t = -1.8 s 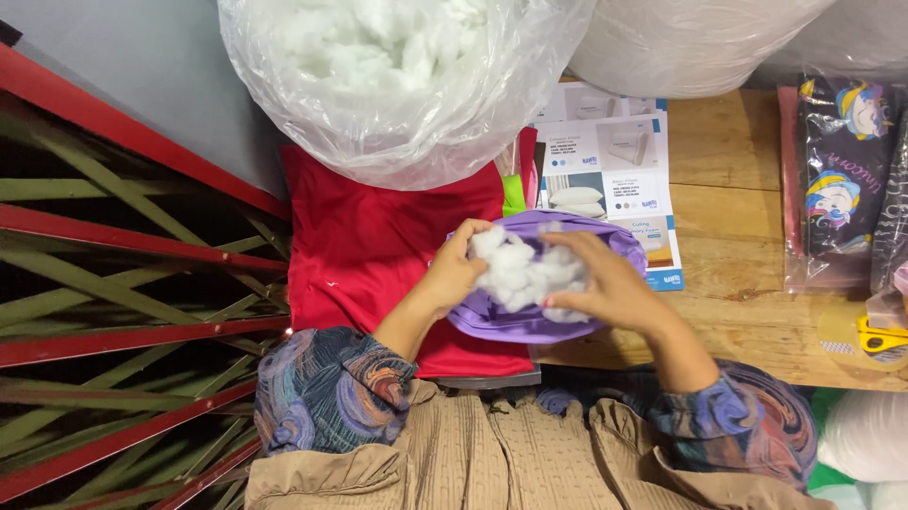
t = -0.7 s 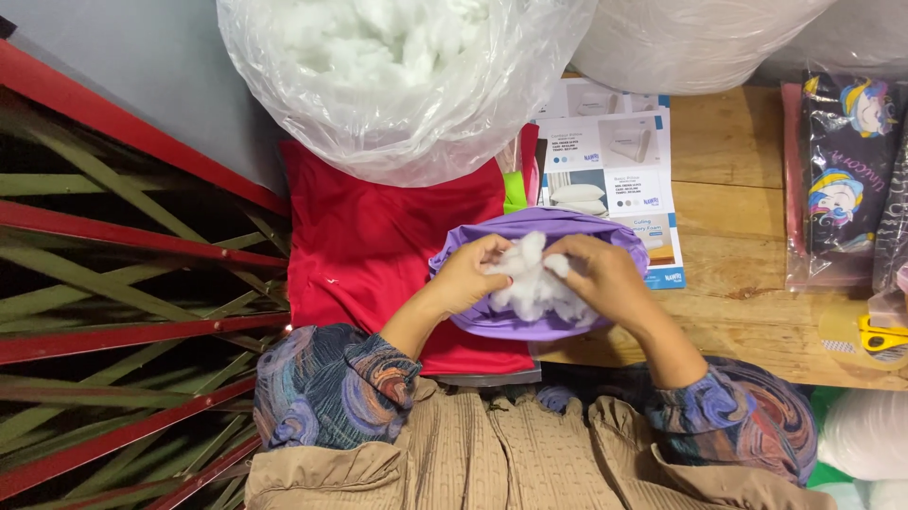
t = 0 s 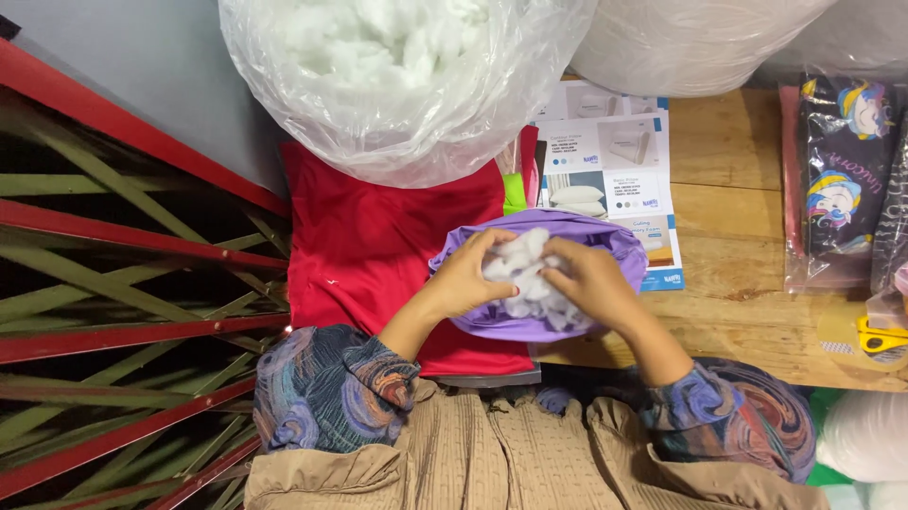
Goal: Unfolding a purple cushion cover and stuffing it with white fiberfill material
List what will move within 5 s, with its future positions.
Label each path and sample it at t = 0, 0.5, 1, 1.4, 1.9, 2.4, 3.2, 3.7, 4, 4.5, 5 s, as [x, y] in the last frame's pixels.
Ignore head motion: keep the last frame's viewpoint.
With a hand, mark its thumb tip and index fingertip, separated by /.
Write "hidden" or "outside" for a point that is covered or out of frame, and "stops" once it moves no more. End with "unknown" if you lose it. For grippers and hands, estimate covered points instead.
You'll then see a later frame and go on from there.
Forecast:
white fiberfill stuffing: [531, 275] [542, 285] [529, 295] [554, 267] [542, 284] [531, 280] [548, 273] [532, 289] [536, 289] stops
left hand: [515, 294]/[515, 239] [488, 271]/[498, 260] [501, 297]/[510, 277] [495, 282]/[500, 233] [528, 290]/[527, 260] [501, 306]/[512, 243] [489, 284]/[489, 272] [511, 298]/[522, 257] [513, 285]/[520, 251] [493, 283]/[497, 277] [511, 300]/[521, 268]
right hand: [547, 277]/[541, 257] [585, 262]/[582, 241] [542, 291]/[533, 273] [587, 258]/[584, 241] [536, 280]/[541, 254] [560, 292]/[555, 247] [596, 274]/[596, 255] [550, 284]/[545, 263] [563, 300]/[560, 260] [586, 297]/[554, 252] [567, 301]/[553, 256]

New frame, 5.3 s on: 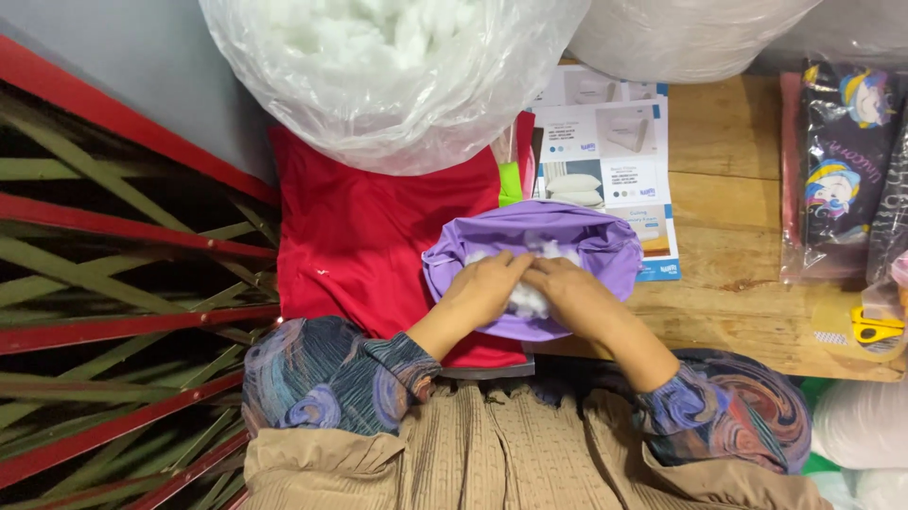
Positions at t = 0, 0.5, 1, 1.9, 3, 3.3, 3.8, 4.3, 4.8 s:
purple cushion cover: [533, 266] [533, 266] [542, 283] [534, 275] stops
white fiberfill stuffing: [528, 288] [550, 280] [518, 283] [518, 283] [551, 285] [550, 276] [547, 270] [537, 267] [547, 278]
small white fiberfill tuft: hidden hidden hidden [421, 11] [542, 269] hidden hidden hidden hidden
left hand: [508, 287]/[527, 263] [533, 304]/[547, 257] [523, 238]/[519, 213] [390, 44]/[391, 3] [519, 292]/[545, 249] [524, 297]/[535, 244] [491, 252]/[494, 233] [497, 262]/[501, 231] [471, 273]/[474, 265]
right hand: [552, 299]/[521, 277] [578, 292]/[566, 265] [553, 244]/[547, 215] [450, 28]/[449, 6] [565, 277]/[563, 231] [575, 274]/[567, 253] [606, 244]/[612, 245] [566, 282]/[561, 232] [613, 254]/[607, 249]

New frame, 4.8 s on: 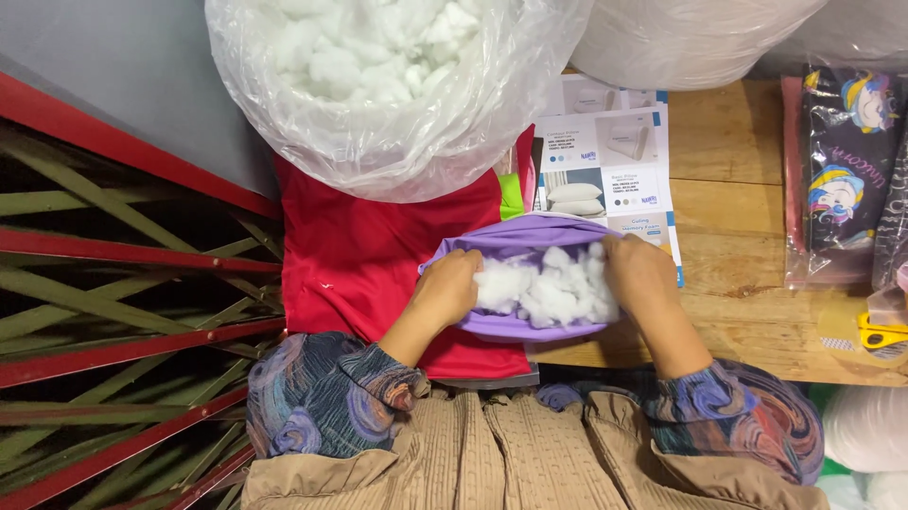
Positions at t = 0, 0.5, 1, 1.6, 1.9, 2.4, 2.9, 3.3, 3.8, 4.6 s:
white fiberfill stuffing: [546, 286] [542, 284] [535, 282] [547, 278] [528, 280] [551, 279] [508, 273] stops
large white fiberfill clump: hidden hidden hidden hidden hidden hidden hidden hidden [404, 41] [496, 8]
left hand: [471, 281]/[474, 273] [482, 284]/[484, 273] [497, 283]/[504, 270] [515, 293]/[519, 267] [500, 294]/[495, 282] [517, 279]/[508, 271] [483, 190]/[479, 189] [401, 101]/[360, 24] [393, 85]/[375, 38] [399, 150]/[373, 95]
right hand: [613, 260]/[607, 255] [603, 299]/[592, 273] [540, 307]/[540, 240] [583, 317]/[568, 265] [562, 283]/[543, 257] [589, 281]/[570, 245] [531, 233]/[521, 208] [409, 83]/outside [431, 55]/[423, 16] [483, 32]/outside

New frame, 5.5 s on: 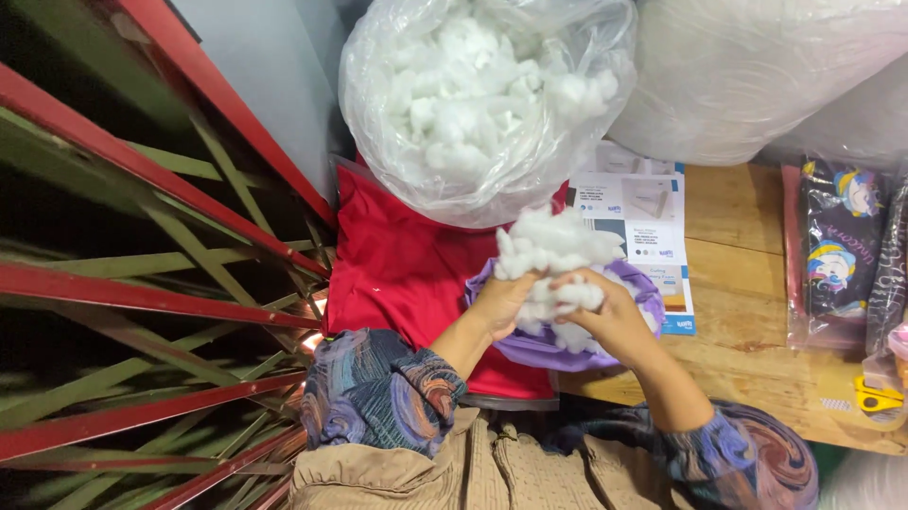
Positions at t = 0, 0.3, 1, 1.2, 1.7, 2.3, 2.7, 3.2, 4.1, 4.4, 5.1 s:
white fiberfill stuffing: [575, 324] [575, 324] [561, 302] [564, 298] [560, 301] [579, 298] [554, 313] [562, 313] [559, 304] [558, 305] [571, 299]
large white fiberfill clump: [556, 255] [563, 273] hidden hidden hidden hidden hidden hidden hidden hidden hidden
left hand: [543, 267]/[546, 253] [546, 285]/[544, 266] [533, 317]/[545, 300] [517, 306]/[533, 288] [522, 305]/[555, 260] [504, 303]/[532, 277] [521, 309]/[530, 303] [531, 321]/[555, 263] [513, 305]/[527, 269] [550, 322]/[546, 274] [497, 299]/[525, 272]
right hand: [561, 318]/[556, 286] [601, 307]/[598, 281] [588, 318]/[589, 303] [609, 300]/[606, 293] [598, 318]/[586, 294] [670, 297]/[675, 281] [575, 328]/[573, 302] [570, 296]/[566, 285] [582, 338]/[589, 265] [555, 323]/[554, 296] [618, 294]/[624, 283]

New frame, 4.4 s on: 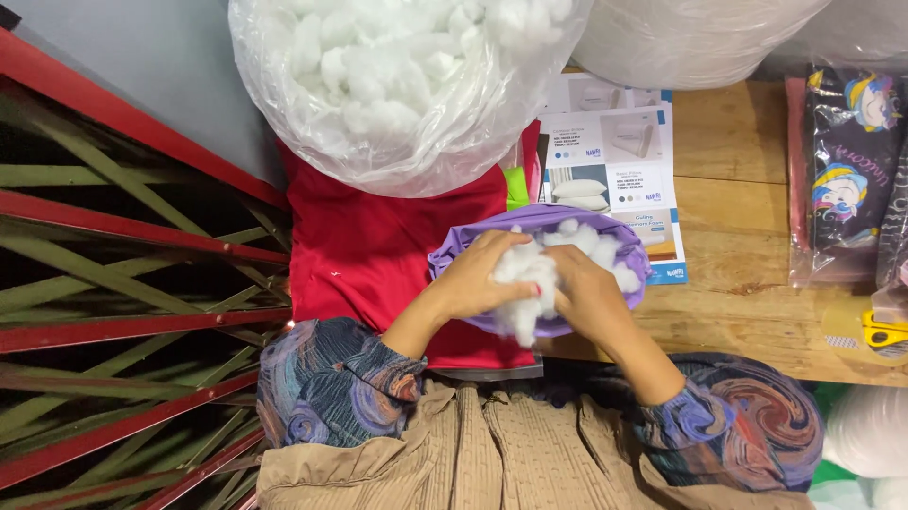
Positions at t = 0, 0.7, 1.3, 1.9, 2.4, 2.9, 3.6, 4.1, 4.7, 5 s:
left hand: [532, 294]/[528, 241] [478, 271]/[504, 241] [504, 293]/[527, 276] [520, 278]/[538, 245] [526, 305]/[535, 250] [526, 311]/[535, 259] [486, 268]/[509, 230] [495, 282]/[502, 207] [500, 273]/[506, 227] [512, 305]/[521, 278]
right hand: [542, 292]/[539, 263] [607, 256]/[614, 243] [573, 306]/[542, 291] [557, 322]/[544, 245] [566, 287]/[559, 271] [554, 293]/[542, 251] [580, 272]/[578, 259] [548, 281]/[535, 252] [542, 289]/[534, 267] [542, 318]/[537, 302]

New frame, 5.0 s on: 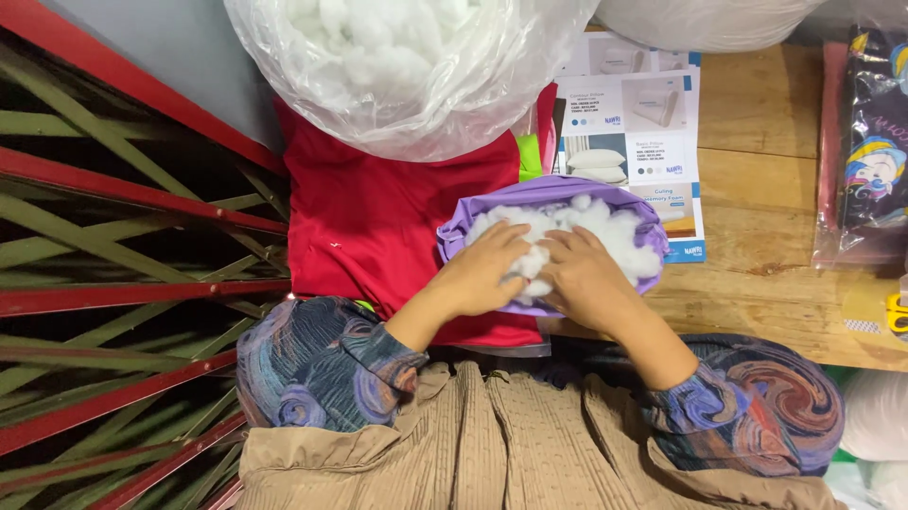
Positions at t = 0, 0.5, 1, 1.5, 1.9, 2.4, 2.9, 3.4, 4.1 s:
left hand: [519, 283]/[528, 255] [498, 263]/[500, 254] [525, 276]/[523, 225] [538, 259]/[545, 220] [519, 279]/[527, 237] [519, 258]/[529, 218] [527, 301]/[549, 256] [520, 265]/[532, 214] [511, 245]/[520, 235]
right hand: [549, 297]/[544, 281] [520, 291]/[515, 268] [524, 280]/[523, 255] [593, 279]/[585, 236] [548, 280]/[537, 250] [569, 254]/[563, 214] [610, 271]/[609, 245] [628, 256]/[611, 219] [542, 252]/[539, 235]

